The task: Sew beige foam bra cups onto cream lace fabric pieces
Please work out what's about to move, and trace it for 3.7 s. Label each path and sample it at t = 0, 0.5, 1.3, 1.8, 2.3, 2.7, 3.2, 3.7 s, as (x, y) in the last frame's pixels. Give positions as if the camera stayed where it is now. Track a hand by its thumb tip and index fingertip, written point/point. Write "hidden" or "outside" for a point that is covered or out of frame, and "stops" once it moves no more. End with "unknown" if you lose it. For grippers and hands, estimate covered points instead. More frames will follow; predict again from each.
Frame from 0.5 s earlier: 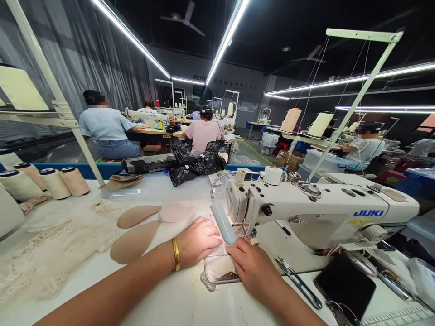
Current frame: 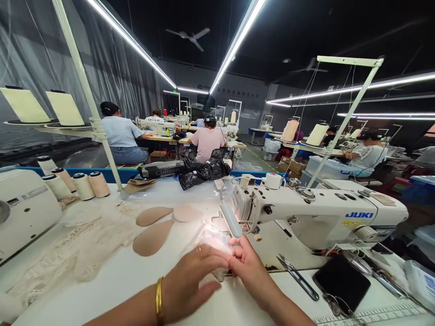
cream lace piece with beige foam cup: (215, 246) (206, 298) (212, 298) (230, 288) (236, 272) (236, 272) (235, 268) (233, 266)
left hand: (217, 281)/(228, 273) (203, 285)/(208, 276) (205, 274)/(214, 269) (218, 304)/(219, 307) (224, 283)/(224, 287) (225, 280)/(226, 283) (222, 269)/(221, 273) (220, 268)/(222, 267)

